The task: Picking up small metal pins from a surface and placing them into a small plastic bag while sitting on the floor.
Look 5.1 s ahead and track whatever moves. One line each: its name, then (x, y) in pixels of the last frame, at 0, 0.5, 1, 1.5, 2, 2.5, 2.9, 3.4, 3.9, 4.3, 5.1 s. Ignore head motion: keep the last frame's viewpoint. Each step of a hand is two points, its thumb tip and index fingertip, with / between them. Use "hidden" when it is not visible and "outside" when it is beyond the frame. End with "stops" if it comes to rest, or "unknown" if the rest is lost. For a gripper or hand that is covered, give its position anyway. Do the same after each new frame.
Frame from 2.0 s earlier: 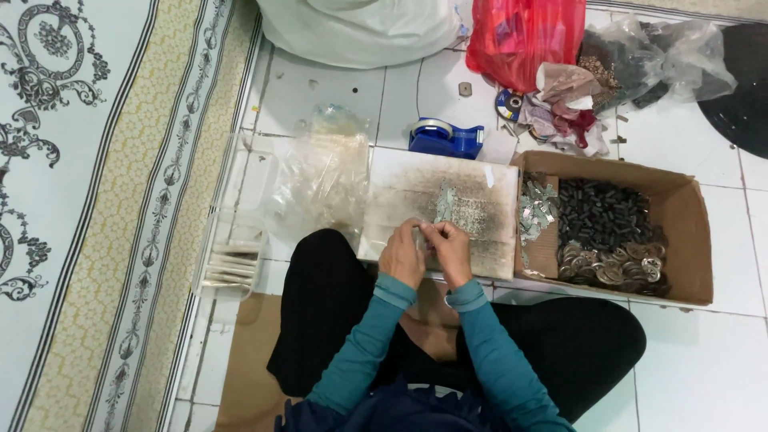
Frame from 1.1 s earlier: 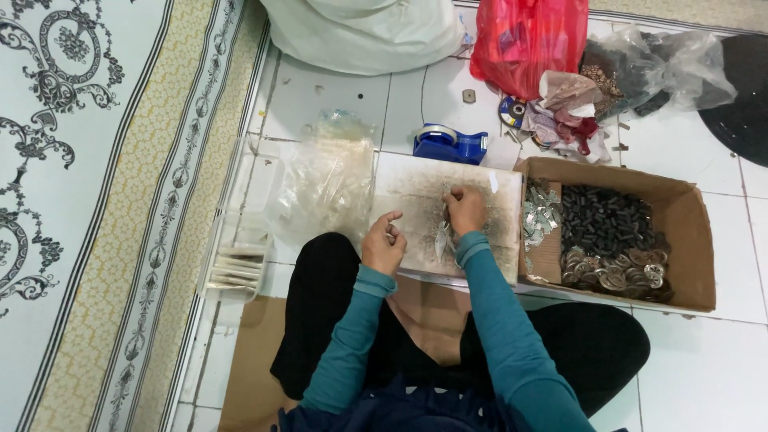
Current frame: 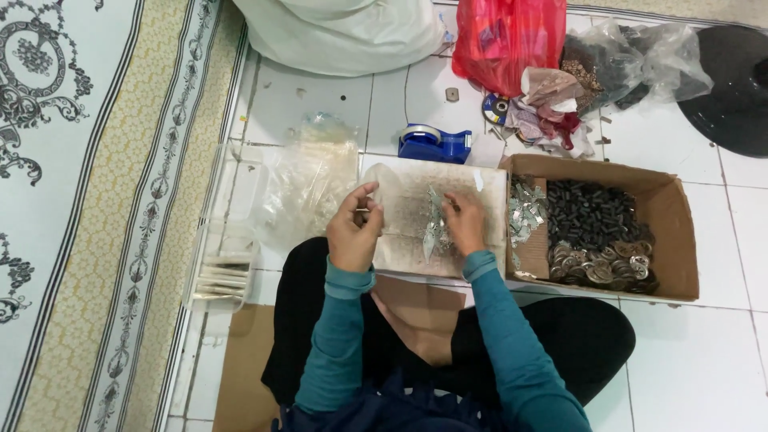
small clear plastic bag: (386, 198) (421, 212) (425, 204) (369, 195) (416, 212) (411, 206) (427, 205) (407, 202) (417, 207) (416, 202) (427, 206)
left hand: (378, 212)/(374, 186) (406, 223)/(410, 204) (410, 221)/(414, 201) (355, 213)/(355, 180) (399, 224)/(403, 200) (390, 221)/(396, 193) (407, 219)/(412, 192) (377, 215)/(381, 182) (391, 219)/(396, 189) (390, 216)/(396, 185) (403, 215)/(412, 187)
right hand: (445, 201)/(446, 193) (442, 209)/(443, 204) (430, 196)/(438, 180) (447, 202)/(449, 194) (432, 200)/(437, 199) (437, 202)/(437, 186) (453, 186)/(453, 174) (435, 220)/(438, 214) (432, 241)/(441, 229) (455, 236)/(456, 225) (448, 199)/(434, 199)

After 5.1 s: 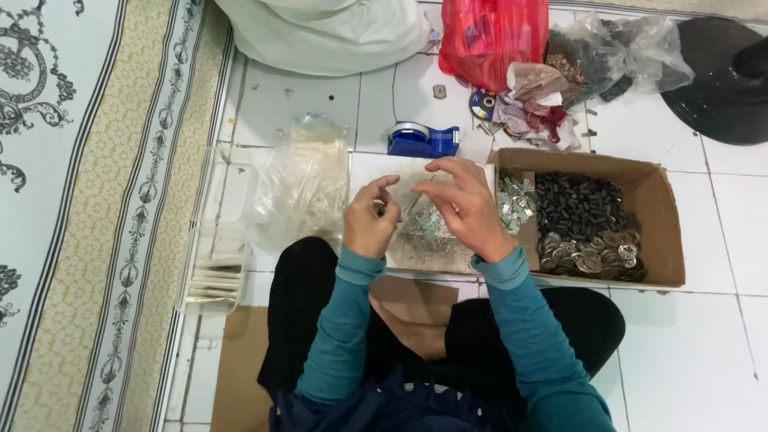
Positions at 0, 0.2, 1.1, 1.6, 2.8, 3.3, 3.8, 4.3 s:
bunch of small flat metal pins: (425, 221) (425, 224) (423, 223) (430, 221) (424, 224) (424, 227) (424, 229) (441, 216)
left hand: (388, 207)/(395, 179) (370, 205)/(377, 172) (377, 203)/(383, 170) (401, 212)/(407, 185) (379, 209)/(385, 178) (387, 213)/(394, 184) (390, 212)/(398, 186) (394, 214)/(400, 185)
right hand: (431, 188)/(416, 189) (453, 185)/(448, 177) (428, 229)/(431, 223) (448, 189)/(444, 185) (428, 235)/(429, 222) (428, 240)/(429, 229) (428, 243)/(430, 231) (439, 221)/(443, 213)

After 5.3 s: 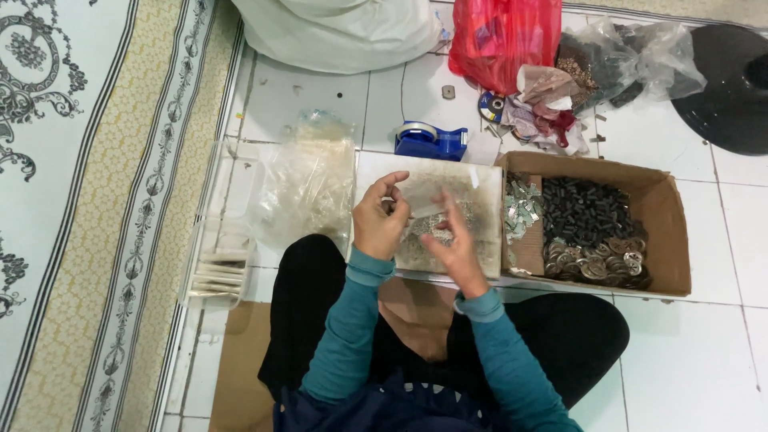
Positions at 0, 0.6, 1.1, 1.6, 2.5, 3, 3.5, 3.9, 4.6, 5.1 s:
small clear plastic bag: (421, 197) (418, 194) (433, 176) (430, 176) (439, 184) (427, 231) (425, 230) (426, 235) (426, 233) (432, 227)
bunch of small flat metal pins: (401, 206) (412, 209) (438, 183) (437, 184) (429, 173) (424, 189) (434, 187) (431, 189) (430, 189) (428, 202)
left hand: (398, 203)/(404, 174) (390, 198)/(392, 179) (381, 211)/(382, 194) (382, 215)/(384, 199) (374, 218)/(377, 203) (412, 226)/(418, 205) (426, 214)/(431, 188) (434, 236)/(440, 211) (404, 267)/(419, 258) (417, 244)/(415, 242)
right hand: (418, 236)/(442, 189) (441, 192)/(445, 166) (442, 181)/(433, 180) (439, 178)/(434, 176) (437, 196)/(431, 193) (433, 259)/(422, 249) (429, 263)/(423, 255) (430, 261)/(433, 232) (442, 263)/(433, 253) (450, 245)/(462, 229)

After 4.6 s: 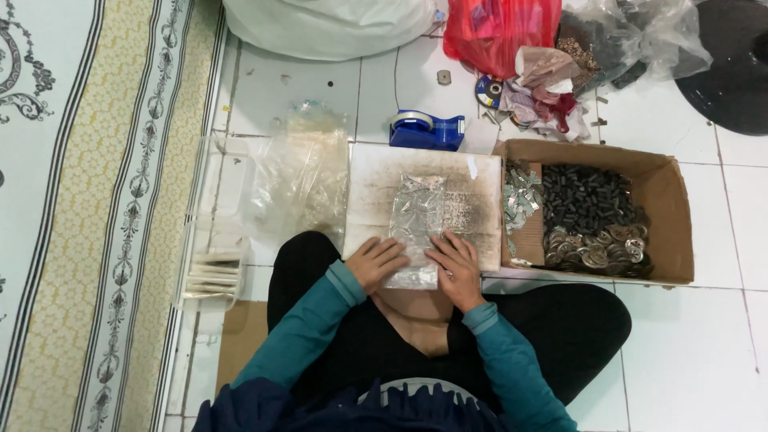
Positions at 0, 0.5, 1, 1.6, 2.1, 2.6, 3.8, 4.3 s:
small clear plastic bag: (416, 230) (423, 223) (418, 221) (419, 219) (422, 217) (421, 212) stops
bunch of small flat metal pins: (420, 185) (419, 198) stops
left hand: (394, 266)/(410, 256) (408, 241)/(406, 238) (398, 223)/(396, 223) (414, 252)/(422, 230) (414, 249)/(423, 229) (406, 222)/(402, 221) (411, 218)/(411, 220) (407, 223)/(401, 223)
right hand: (434, 261)/(424, 251) (441, 242)/(454, 226) (442, 233)/(430, 216) (443, 232)/(429, 213) (434, 231)/(433, 218) (438, 222)/(444, 231) (434, 218)/(434, 222) (442, 224)/(446, 228)

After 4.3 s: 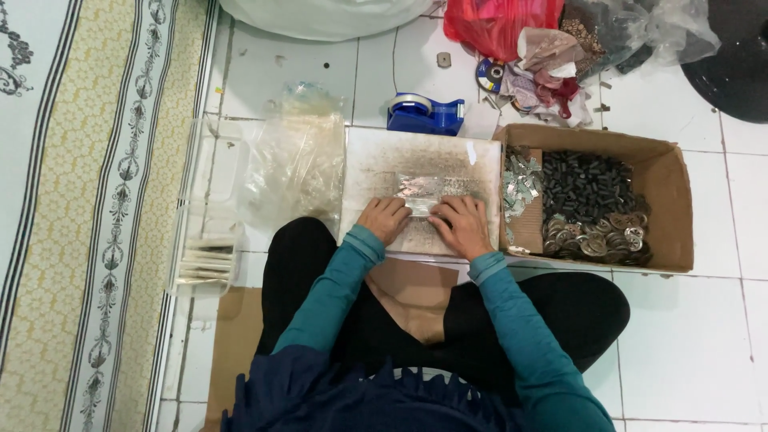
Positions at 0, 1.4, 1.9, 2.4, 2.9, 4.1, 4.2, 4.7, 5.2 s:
left hand: (403, 212)/(397, 211) (399, 213)/(398, 205) (396, 203)/(388, 202) (393, 192)/(392, 193) (412, 207)/(409, 203) (403, 196)/(401, 190) (402, 196)/(400, 189) (410, 193)/(410, 199) (423, 221)/(429, 196)
right hand: (439, 213)/(444, 216) (433, 214)/(434, 208) (437, 202)/(443, 206) (438, 206)/(445, 201) (432, 212)/(433, 203) (440, 196)/(449, 198) stops

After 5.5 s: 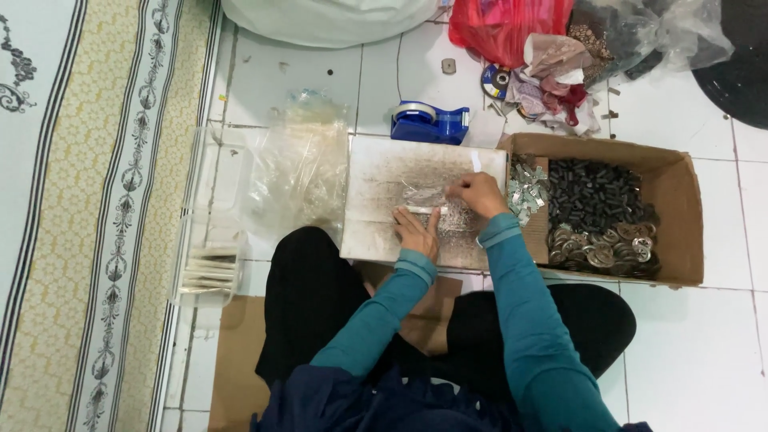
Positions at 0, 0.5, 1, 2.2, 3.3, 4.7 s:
strip of clear tape: hidden hidden hidden hidden (476, 107) (470, 128)
right hand: (446, 190)/(457, 196) (471, 121)/(467, 117) (457, 120)/(458, 117) (460, 117)/(456, 115) (476, 113)/(482, 98) (464, 145)/(477, 112)

